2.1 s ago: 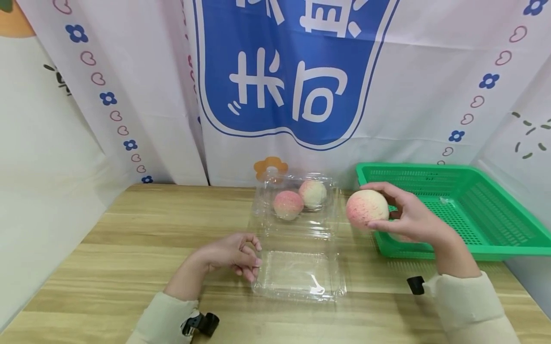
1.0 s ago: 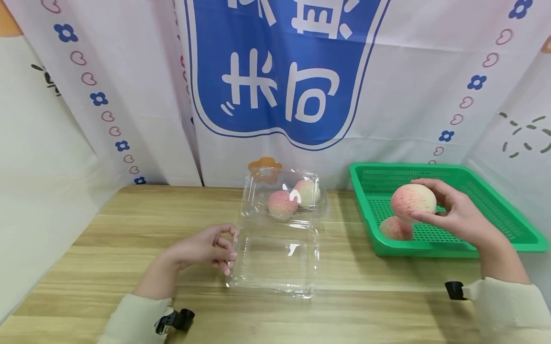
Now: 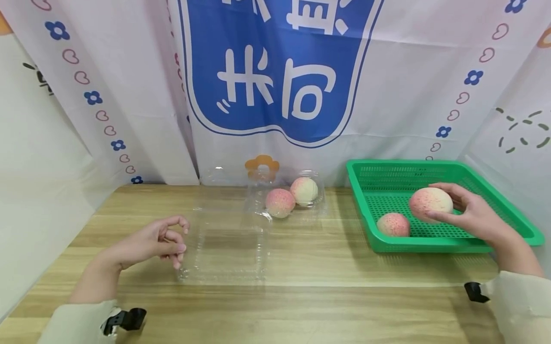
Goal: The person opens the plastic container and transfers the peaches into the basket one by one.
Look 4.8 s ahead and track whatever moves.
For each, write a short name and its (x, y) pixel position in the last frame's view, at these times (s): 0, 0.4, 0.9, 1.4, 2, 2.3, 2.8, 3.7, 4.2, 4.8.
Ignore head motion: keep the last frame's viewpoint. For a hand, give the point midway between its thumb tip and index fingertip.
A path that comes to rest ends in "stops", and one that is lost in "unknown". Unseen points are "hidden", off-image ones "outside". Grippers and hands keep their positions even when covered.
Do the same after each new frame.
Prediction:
clear plastic clamshell container: (227, 234) (211, 231) (201, 228) (196, 222) (189, 222) (184, 224) (174, 225) stops
cream and pink peach: (430, 204) (434, 208) (429, 211) (426, 216) (425, 219) (425, 221) stops
left hand: (181, 243) (166, 240) (156, 233) (152, 227) (144, 229) (138, 228) (134, 227) (126, 223) (141, 200) (186, 191)
right hand: (421, 201) (425, 203) (419, 206) (413, 212) (412, 214) (411, 218) (410, 220) (413, 212) (412, 176) (367, 161)

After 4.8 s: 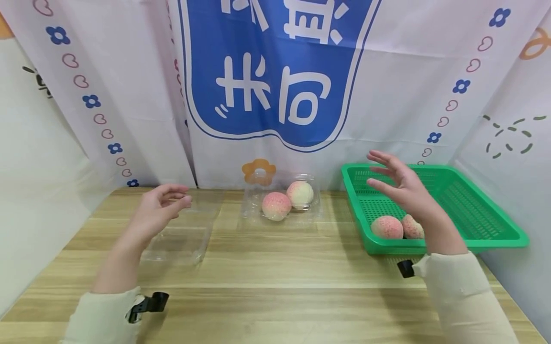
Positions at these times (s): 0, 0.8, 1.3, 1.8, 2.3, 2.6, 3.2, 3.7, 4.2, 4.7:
clear plastic clamshell container: (282, 199) (282, 199) (282, 199) (282, 199) (282, 198) (282, 198) (281, 193) (283, 194) (285, 211) (289, 228)
pink peach: (276, 206) (276, 206) (276, 206) (276, 206) (276, 205) (276, 206) (275, 201) (278, 204) (280, 220) (283, 239)
cream and pink peach: (300, 194) (300, 194) (300, 194) (300, 194) (300, 194) (300, 194) (300, 188) (303, 190) (306, 205) (310, 222)
left hand: (184, 194) (231, 190) (239, 195) (242, 197) (242, 201) (242, 203) (239, 199) (239, 201) (239, 217) (241, 236)
right hand: (361, 165) (314, 181) (308, 191) (308, 198) (306, 204) (307, 204) (307, 200) (311, 201) (316, 218) (321, 235)

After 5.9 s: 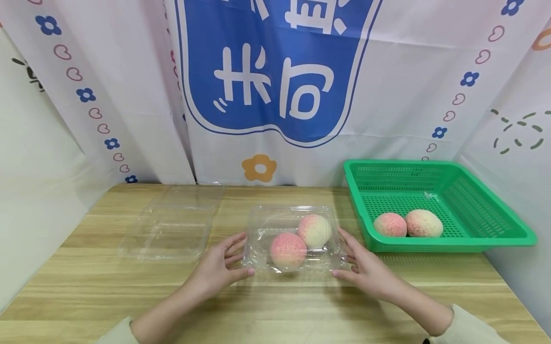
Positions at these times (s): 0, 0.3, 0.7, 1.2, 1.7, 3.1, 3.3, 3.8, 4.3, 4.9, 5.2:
left hand: (243, 250) (243, 251) (240, 253) (240, 258) stops
right hand: (327, 247) (326, 245) (298, 238) (257, 246) (253, 247) (250, 253) (254, 253) (284, 245) (307, 246) (313, 248) (316, 248)

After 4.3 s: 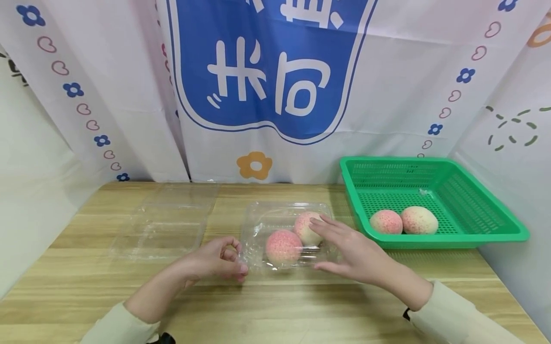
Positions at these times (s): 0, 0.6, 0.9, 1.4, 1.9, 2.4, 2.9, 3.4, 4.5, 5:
right hand: (304, 245) (310, 246) (313, 247) (314, 249) (314, 249) (315, 248) (317, 242) (320, 231) (318, 210) (317, 194)

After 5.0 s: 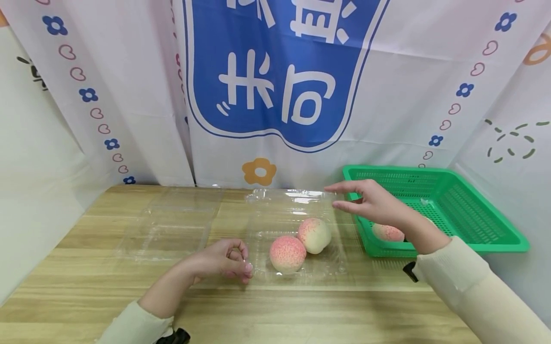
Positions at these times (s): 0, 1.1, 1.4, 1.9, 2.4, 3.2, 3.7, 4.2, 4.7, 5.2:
left hand: (242, 264) (242, 264) (242, 264) (241, 265) (241, 265) (242, 266) (243, 262) (243, 254) stops
right hand: (321, 199) (316, 167) (316, 163) (314, 160) (317, 160) (324, 162) (327, 158) (318, 175) (297, 208) (284, 228)

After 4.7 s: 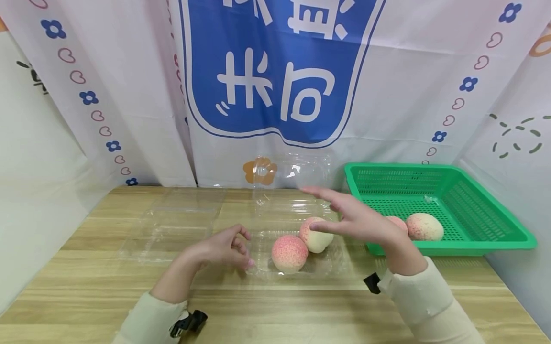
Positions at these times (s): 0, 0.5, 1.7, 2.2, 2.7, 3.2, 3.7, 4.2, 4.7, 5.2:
pink peach: (289, 253) (289, 253) (288, 254) (286, 254) (285, 255) (285, 253) (286, 252) (288, 250) (301, 238) (309, 232)
right hand: (297, 208) (284, 228) (274, 250) (272, 252) (270, 253) (271, 253) (273, 250) (275, 248) (288, 237) (296, 230)

